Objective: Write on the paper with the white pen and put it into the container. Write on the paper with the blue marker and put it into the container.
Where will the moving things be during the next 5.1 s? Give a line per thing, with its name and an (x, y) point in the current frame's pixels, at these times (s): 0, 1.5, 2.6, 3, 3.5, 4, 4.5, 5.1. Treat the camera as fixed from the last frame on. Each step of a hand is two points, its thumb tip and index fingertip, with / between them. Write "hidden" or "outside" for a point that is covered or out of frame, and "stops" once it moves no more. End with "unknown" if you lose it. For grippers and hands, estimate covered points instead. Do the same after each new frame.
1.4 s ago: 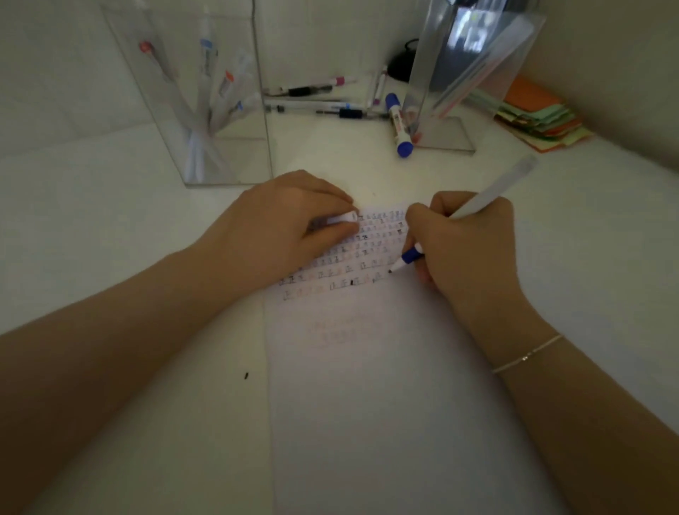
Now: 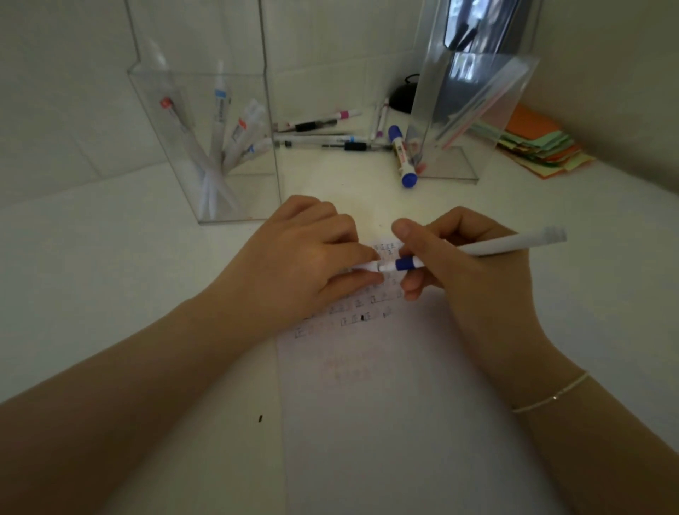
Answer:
white pen with blue grip: (469, 250) outside hidden hidden hidden hidden hidden hidden
blue marker: (402, 156) (402, 156) (402, 156) (400, 141) (388, 100) (392, 143) (512, 35) (474, 125)
left hand: (378, 263)/(368, 253) outside (429, 258)/(424, 247) (415, 302)/(394, 272) (379, 219)/(333, 150) (378, 178)/(371, 200) (469, 123)/(457, 192) (460, 163)/(451, 146)
right hand: (401, 223)/(406, 241) outside (422, 159)/(410, 136) (400, 168)/(399, 141) (388, 49)/(408, 69) (307, 160)/(334, 181) (381, 58)/(387, 93) (400, 140)/(398, 168)

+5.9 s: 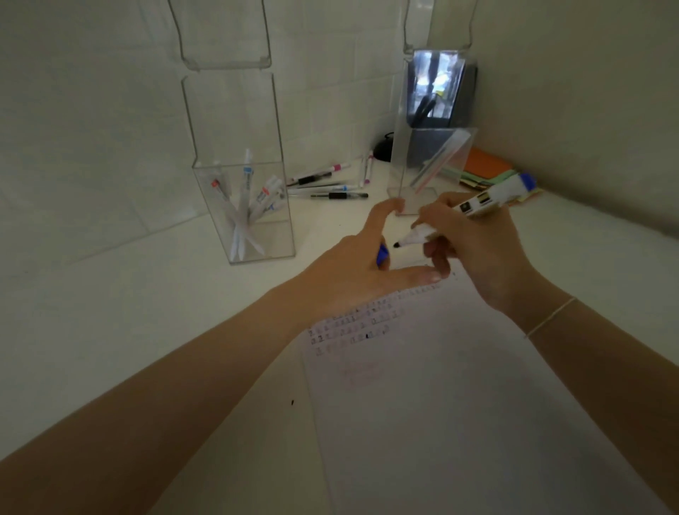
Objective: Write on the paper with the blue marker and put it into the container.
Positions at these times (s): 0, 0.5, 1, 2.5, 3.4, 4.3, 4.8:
blue marker: (472, 207) (445, 262) (438, 267) (427, 267) (345, 256) (421, 104) (412, 161)
left hand: (435, 271)/(409, 204) (383, 275)/(376, 270) (382, 275)/(372, 263) (394, 274)/(392, 254) (367, 214)/(353, 246) (382, 269)/(384, 263) (379, 272)/(382, 268)
right hand: (421, 209)/(423, 224) (406, 279)/(411, 297) (395, 279)/(412, 297) (414, 246)/(417, 256) (343, 235)/(339, 231) (414, 89)/(426, 63) (392, 38)/(395, 49)

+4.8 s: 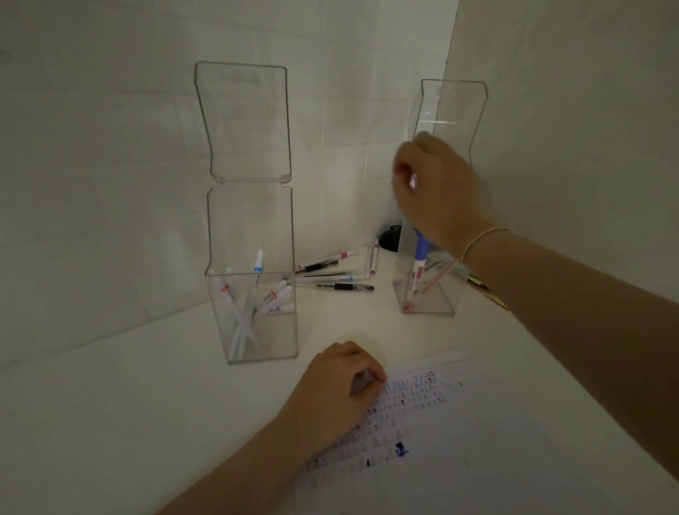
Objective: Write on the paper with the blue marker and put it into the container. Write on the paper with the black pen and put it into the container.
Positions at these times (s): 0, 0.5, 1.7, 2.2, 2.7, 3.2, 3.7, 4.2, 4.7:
black pen with clear barrel: (339, 287) (339, 287) (462, 265) (516, 267) (479, 378) (486, 382) (483, 383) (506, 392) (481, 393)
left hand: (385, 381)/(388, 377) (384, 376)/(389, 371) (425, 312)/(382, 371) (413, 343)/(362, 371) (402, 401)/(357, 399) (400, 402)/(356, 397) (401, 403)/(357, 396) (390, 381)/(384, 385) (401, 397)/(399, 391)
right hand: (402, 167)/(403, 173) (347, 282)/(341, 277) (375, 287)/(381, 316) (432, 279)/(427, 290) (420, 388)/(433, 418) (423, 393)/(437, 417) (420, 394)/(431, 421) (459, 353)/(460, 372) (434, 363)/(439, 394)

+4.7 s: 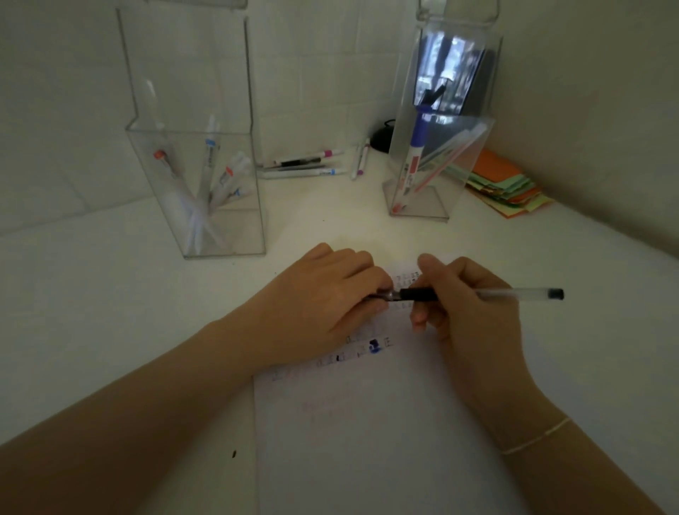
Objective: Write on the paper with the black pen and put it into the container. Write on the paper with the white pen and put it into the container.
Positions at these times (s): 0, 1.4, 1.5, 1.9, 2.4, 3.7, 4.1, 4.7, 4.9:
black pen with clear barrel: (472, 294) (450, 40) outside (457, 88) hidden (432, 146) stops
white click pen with blue label: (302, 173) (302, 173) (302, 173) (302, 173) (302, 173) (417, 136) (446, 207) (434, 243) (470, 269)
left hand: (381, 295)/(380, 292) (357, 213)/(333, 176) (374, 245)/(355, 213) (368, 261)/(356, 239) (330, 234)/(332, 234) (326, 234)/(329, 238) (329, 235)/(331, 240) (334, 241)/(335, 245) (340, 250)/(342, 252)
right hand: (423, 258)/(425, 292) (423, 57)/(436, 23) outside (449, 101)/(451, 81) (317, 100)/(317, 98) (435, 95)/(426, 109) (474, 120)/(469, 156) (431, 208)/(408, 223) (402, 250)/(410, 263)

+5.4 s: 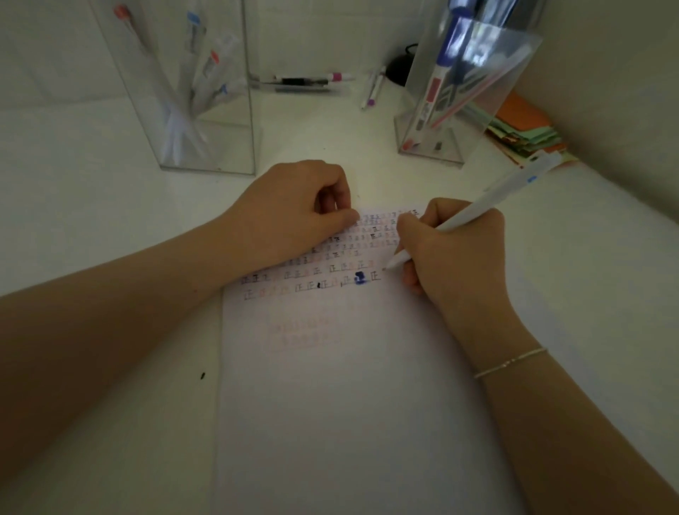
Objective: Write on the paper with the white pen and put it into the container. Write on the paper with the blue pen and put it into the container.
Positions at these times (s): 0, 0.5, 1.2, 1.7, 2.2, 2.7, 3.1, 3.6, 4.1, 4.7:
white click pen with blue label: (474, 210) (473, 208) (488, 207) (469, 105) outside outside (199, 80) stops
blue pen with clear barrel: (295, 90) (295, 90) (295, 90) (295, 90) (295, 90) (295, 90) (295, 90) (298, 54) (303, 10) (399, 93)
left hand: (358, 211)/(347, 209) (358, 212)/(347, 208) (372, 185)/(363, 196) (396, 190)/(373, 201) (354, 146)/(361, 187) (355, 177)/(342, 208) (332, 144)/(342, 180) (333, 145)/(343, 180) (329, 147)/(340, 177) (376, 153)/(341, 195)
right hand: (401, 218)/(414, 244) (405, 219)/(419, 244) (409, 192)/(444, 215) outside/(485, 89) outside outside outside (313, 86)/(307, 75) (307, 27)/(319, 16) (332, 103)/(340, 137)

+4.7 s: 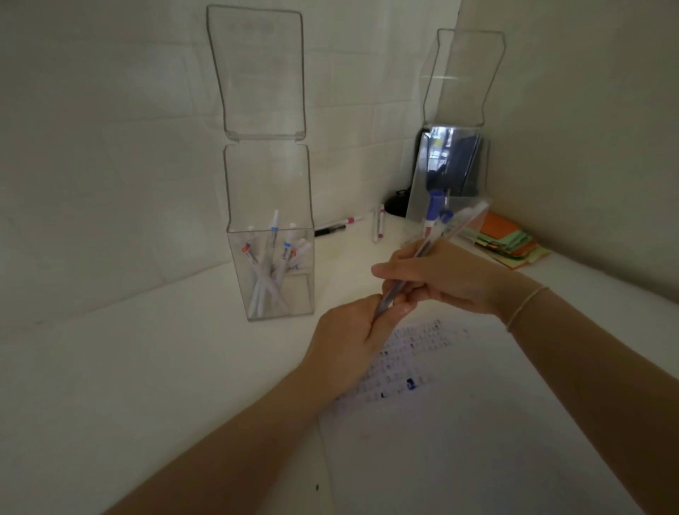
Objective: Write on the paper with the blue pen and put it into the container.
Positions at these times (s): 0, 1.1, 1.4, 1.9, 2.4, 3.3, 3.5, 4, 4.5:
blue pen with clear barrel: (414, 262) (483, 321) (479, 321) (478, 322) (504, 330) (484, 322) (482, 325) (455, 298) hidden
left hand: (409, 304)/(386, 326) (412, 340)/(379, 341) (412, 340)/(378, 342) (412, 342)/(379, 344) (409, 329)/(388, 344) (443, 331)/(430, 346) (437, 303)/(439, 350) (399, 281)/(403, 326) (382, 274)/(373, 259)
right hand: (373, 273)/(380, 290) (431, 334)/(444, 352) (432, 334)/(445, 348) (430, 336)/(442, 354) (464, 298)/(457, 308) (451, 299)/(444, 321) (434, 300)/(433, 330) (402, 279)/(405, 336) (416, 290)/(400, 228)

